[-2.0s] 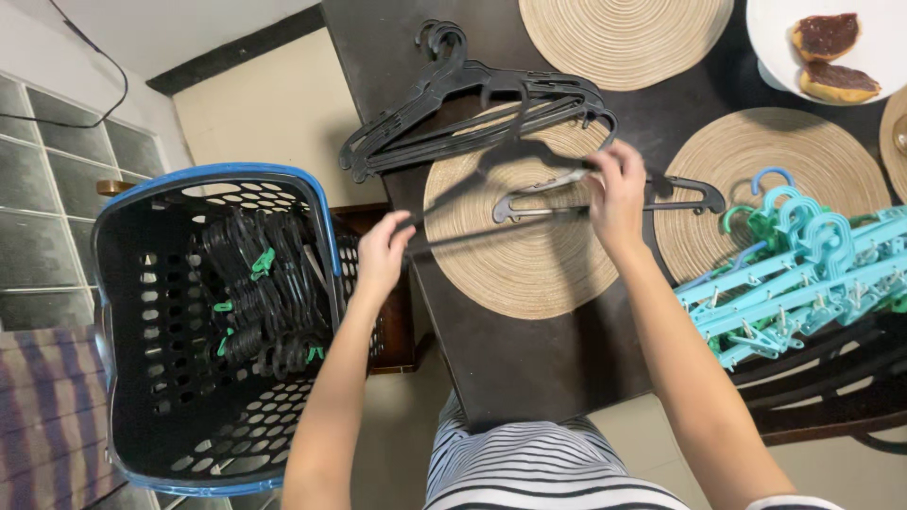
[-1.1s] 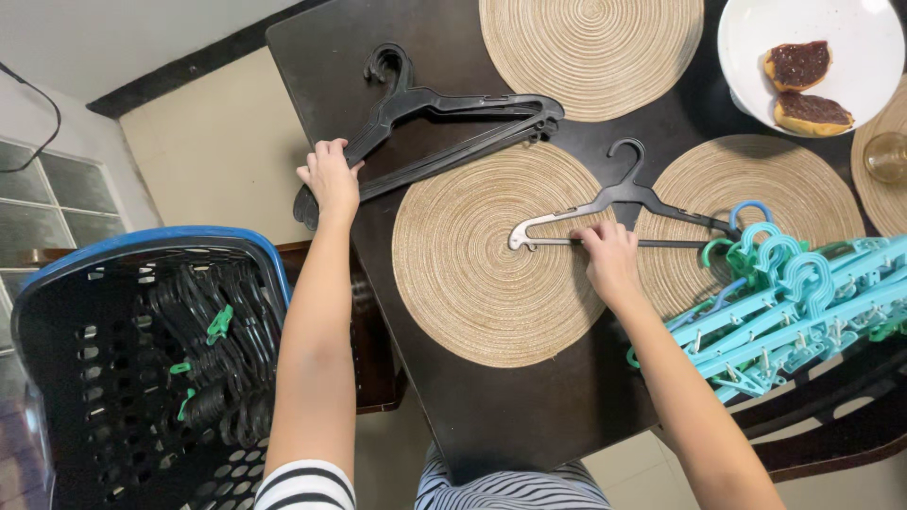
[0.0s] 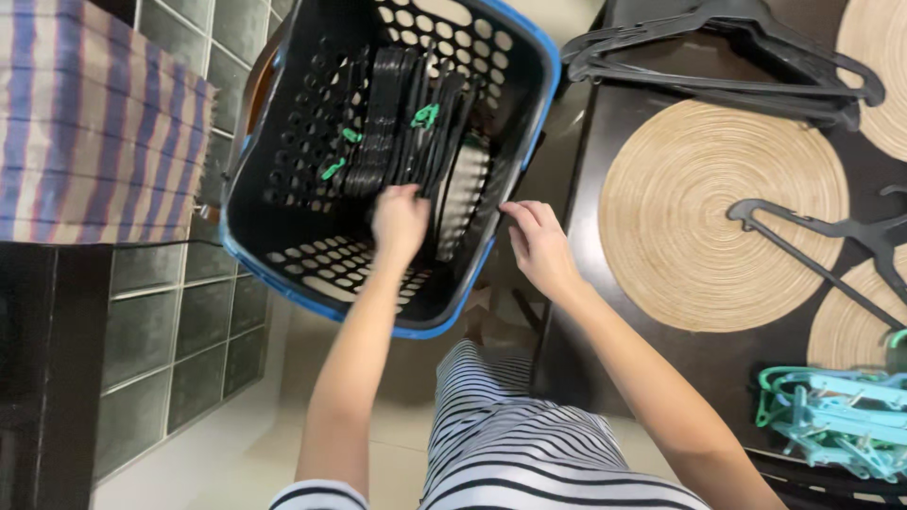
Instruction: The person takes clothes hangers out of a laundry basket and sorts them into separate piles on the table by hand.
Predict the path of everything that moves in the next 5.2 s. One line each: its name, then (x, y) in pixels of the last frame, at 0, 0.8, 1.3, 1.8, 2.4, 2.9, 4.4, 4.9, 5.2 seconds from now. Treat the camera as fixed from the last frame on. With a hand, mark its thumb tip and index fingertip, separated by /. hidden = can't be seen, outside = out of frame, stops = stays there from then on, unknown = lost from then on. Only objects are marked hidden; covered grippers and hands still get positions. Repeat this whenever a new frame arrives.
bunch of black hangers with green clips: (429, 135) (445, 149) (448, 147) (435, 152) (600, 155) (735, 303) (717, 306) stops
plain black hanger: hidden hidden hidden hidden hidden hidden hidden (668, 294) (703, 300)
left hand: (423, 200)/(412, 187) (410, 212)/(400, 196) (443, 206)/(415, 182) (396, 214)/(377, 182) (464, 234)/(476, 158) (611, 314)/(632, 250) (612, 58)/(613, 64) (640, 241)/(626, 230) (599, 339)/(589, 300)
right hand: (513, 230)/(505, 208) (510, 262)/(493, 208) (511, 264)/(496, 206) (508, 263)/(495, 206) (502, 218)/(499, 208) (697, 320)/(673, 319) (733, 305)/(725, 297) (755, 323)/(793, 333) (790, 334)/(828, 344)

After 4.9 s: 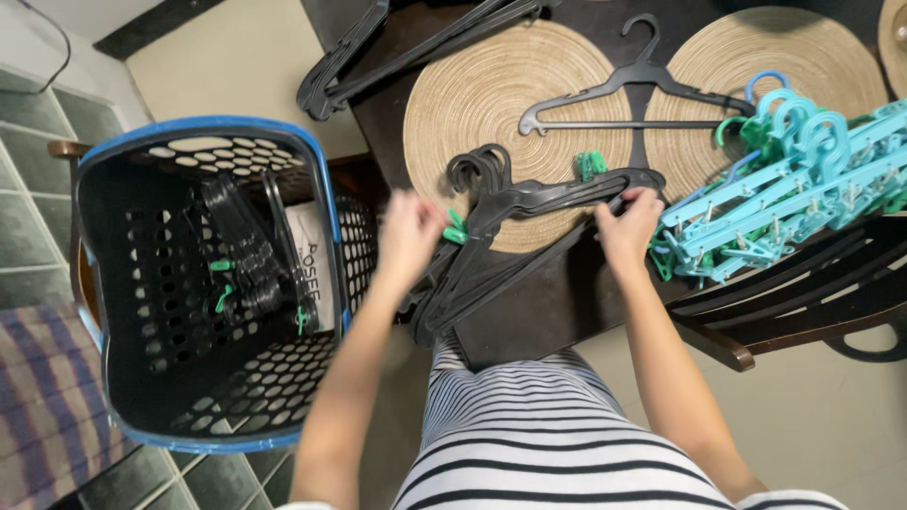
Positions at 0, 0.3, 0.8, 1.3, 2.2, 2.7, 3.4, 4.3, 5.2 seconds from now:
stack of black hangers: (411, 35) (411, 35) (411, 35) (411, 35) (411, 35) (411, 35) (411, 35) (411, 35) outside
plain black hanger: (524, 227) (530, 223) (423, 11) hidden hidden hidden hidden hidden hidden
plain black hanger: hidden hidden hidden hidden (466, 37) (437, 14) hidden hidden hidden
black hanger with green clip: hidden hidden hidden hidden hidden hidden (538, 119) (536, 154) (638, 94)
left hand: (442, 214)/(428, 213) (465, 313)/(437, 287) (339, 94)/(335, 73) (380, 115)/(373, 104) (341, 133)/(345, 114) (361, 105)/(354, 87) (394, 216)/(350, 192) (429, 212)/(425, 211) (458, 74)/(434, 8)
right hand: (603, 204)/(631, 194) (623, 198)/(657, 186) (584, 159)/(586, 140) (579, 206)/(577, 180) (633, 142)/(653, 109) (580, 200)/(579, 183) (615, 133)/(629, 118) (613, 162)/(628, 134) (588, 145)/(588, 144)

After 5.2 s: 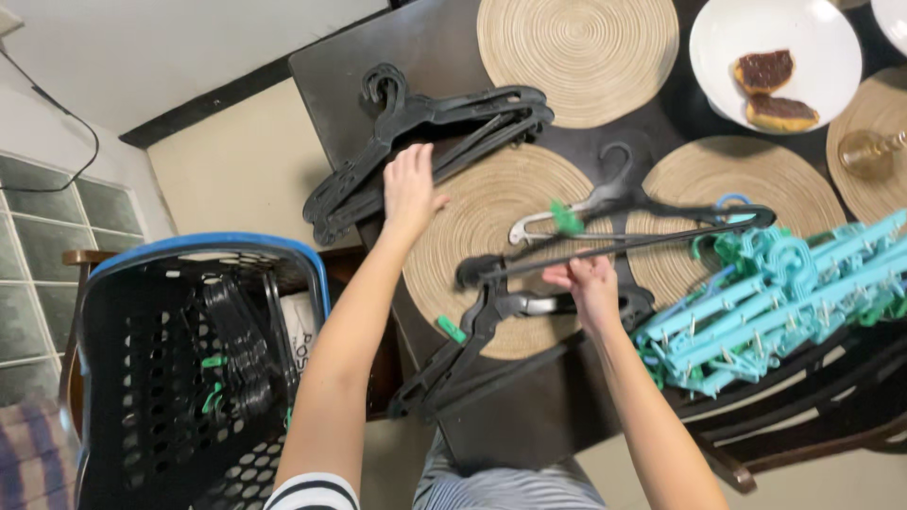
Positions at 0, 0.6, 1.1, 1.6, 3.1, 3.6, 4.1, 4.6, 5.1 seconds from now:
stack of black hangers: (418, 144) (375, 122) (369, 135) stops
black hanger with green clip: (616, 227) (569, 132) (576, 104) (547, 141) hidden hidden hidden hidden hidden
black hanger with green clip: hidden hidden hidden (518, 325) (571, 137) (561, 153) (561, 153) hidden hidden
black hanger with green clip: hidden hidden hidden hidden (531, 329) (549, 289) (548, 262) (560, 124) (557, 138)
left hand: (453, 196)/(431, 145) (379, 168)/(372, 157) (386, 166)/(377, 131) (474, 385)/(448, 357) (495, 192)/(478, 177) (455, 373)/(452, 356) (445, 306)/(447, 295) (474, 196)/(475, 201) (486, 188)/(478, 174)
right hand: (575, 259)/(575, 257) (565, 182)/(563, 184) (582, 151)/(579, 161) (565, 306)/(577, 277) (605, 313)/(606, 284) (625, 272)/(627, 259) (635, 252)/(645, 237) (628, 226)/(644, 197) (568, 323)/(569, 295)

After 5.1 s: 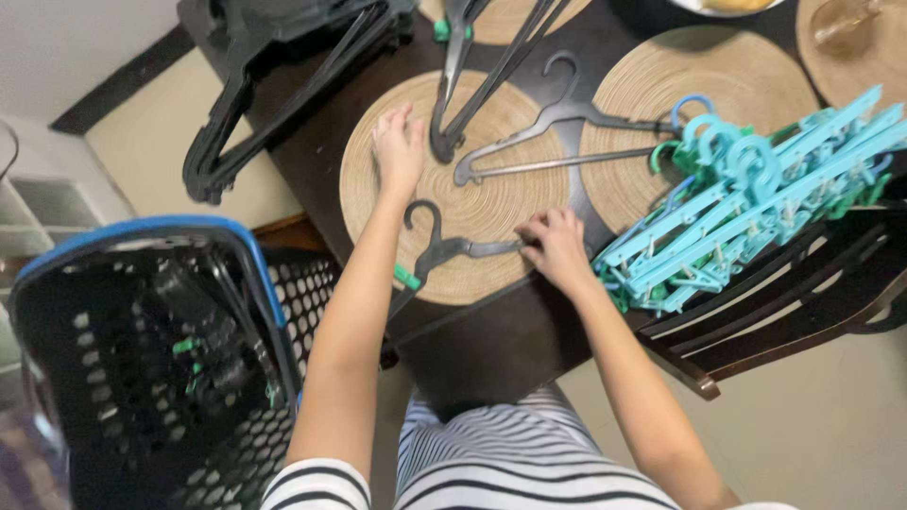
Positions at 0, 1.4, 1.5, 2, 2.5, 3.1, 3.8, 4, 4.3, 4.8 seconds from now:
thin dark gray hanger: (570, 127) (570, 127) (570, 127) (559, 148) (579, 155) stops
black hanger with green clip: (461, 266) outside (485, 26) (485, 26) hidden hidden hidden hidden hidden hidden
black hanger with green clip: hidden hidden hidden (223, 333) (223, 333) (151, 376) (335, 240) (417, 203) (447, 191) (376, 157)
black hanger with green clip: hidden hidden hidden hidden hidden (156, 379) (347, 249) (430, 206) (461, 195) (532, 149)
left hand: (419, 123)/(409, 107) (442, 91)/(439, 84) (441, 105)/(428, 85) (394, 275)/(392, 259) (254, 372)/(235, 366) (188, 442)/(177, 423) (248, 383)/(196, 315) (368, 326)/(344, 280) (420, 313)/(405, 287) (382, 260)/(388, 241)
right hand: (524, 257)/(521, 228) (561, 198)/(569, 171) (550, 204)/(557, 176) (514, 208)/(508, 193) (352, 337)/(335, 328) (299, 370)/(284, 366) (348, 295)/(355, 289) (407, 280)/(412, 283) (452, 256)/(443, 270) (534, 207)/(535, 210)

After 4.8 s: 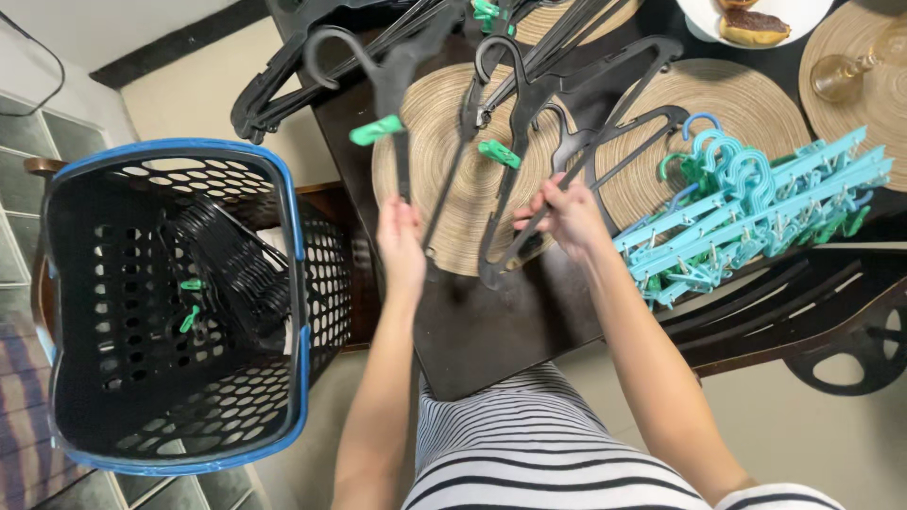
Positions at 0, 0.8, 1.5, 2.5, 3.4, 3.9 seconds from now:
black hanger with green clip: (418, 106) outside outside outside hidden hidden
black hanger with green clip: (553, 127) (598, 127) outside outside hidden hidden
left hand: (404, 206)/(411, 193) (472, 69)/(473, 57) (485, 114)/(481, 93) (479, 96)/(456, 80) (243, 307)/(238, 299) (315, 247)/(311, 240)
right hand: (548, 180)/(548, 185) (589, 182)/(588, 187) (543, 38)/(541, 41) (523, 91)/(534, 66) (271, 263)/(257, 259) (277, 259)/(254, 256)

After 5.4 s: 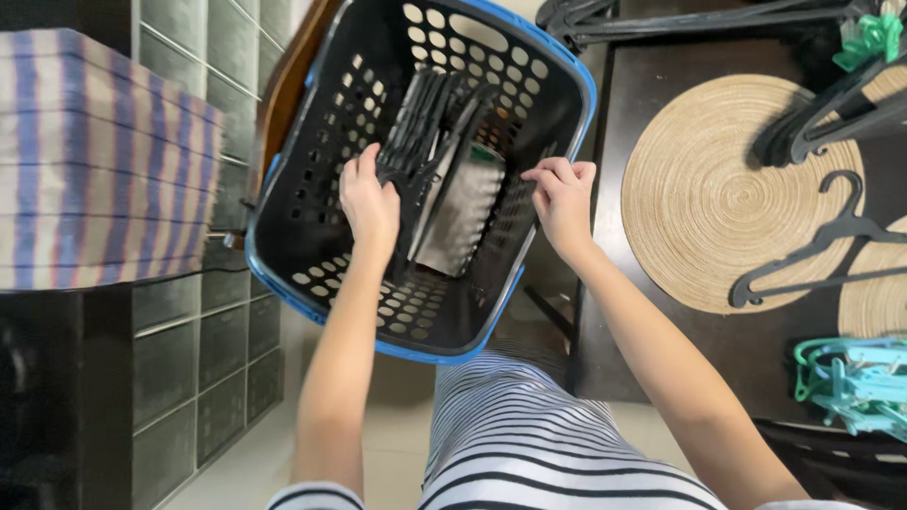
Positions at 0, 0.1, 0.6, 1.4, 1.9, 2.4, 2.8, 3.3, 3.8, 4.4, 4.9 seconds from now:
bunch of plain black hangers: (425, 142) (436, 127) (815, 214) (676, 276) (691, 265) stops
green clothespin: (486, 153) (486, 153) (486, 153) (486, 153) (486, 153) (486, 153) (478, 151) (473, 167) (474, 155) (666, 200) (748, 338)
small bunch of black hangers with green clips: (387, 165) (387, 165) (387, 165) (387, 165) (387, 165) (387, 165) (387, 165) (387, 165) (398, 159) (433, 75) (691, 292)
left hand: (385, 185)/(375, 148) (391, 184)/(380, 139) (719, 308)/(788, 274) (619, 263)/(598, 223) (459, 201)/(459, 188) (479, 178)/(480, 169) (477, 163)/(478, 156) (438, 163)/(447, 155) (385, 173)/(383, 174) (469, 173)/(430, 155) (697, 300)/(667, 265)
right hand: (537, 188)/(525, 175) (527, 196)/(526, 168) (730, 222)/(732, 161) (706, 269)/(778, 238) (544, 172)/(535, 158) (540, 175)/(524, 155) (533, 170)/(520, 152) (481, 179)/(482, 169) (480, 165)/(486, 163) (656, 219)/(675, 207) (744, 355)/(761, 344)

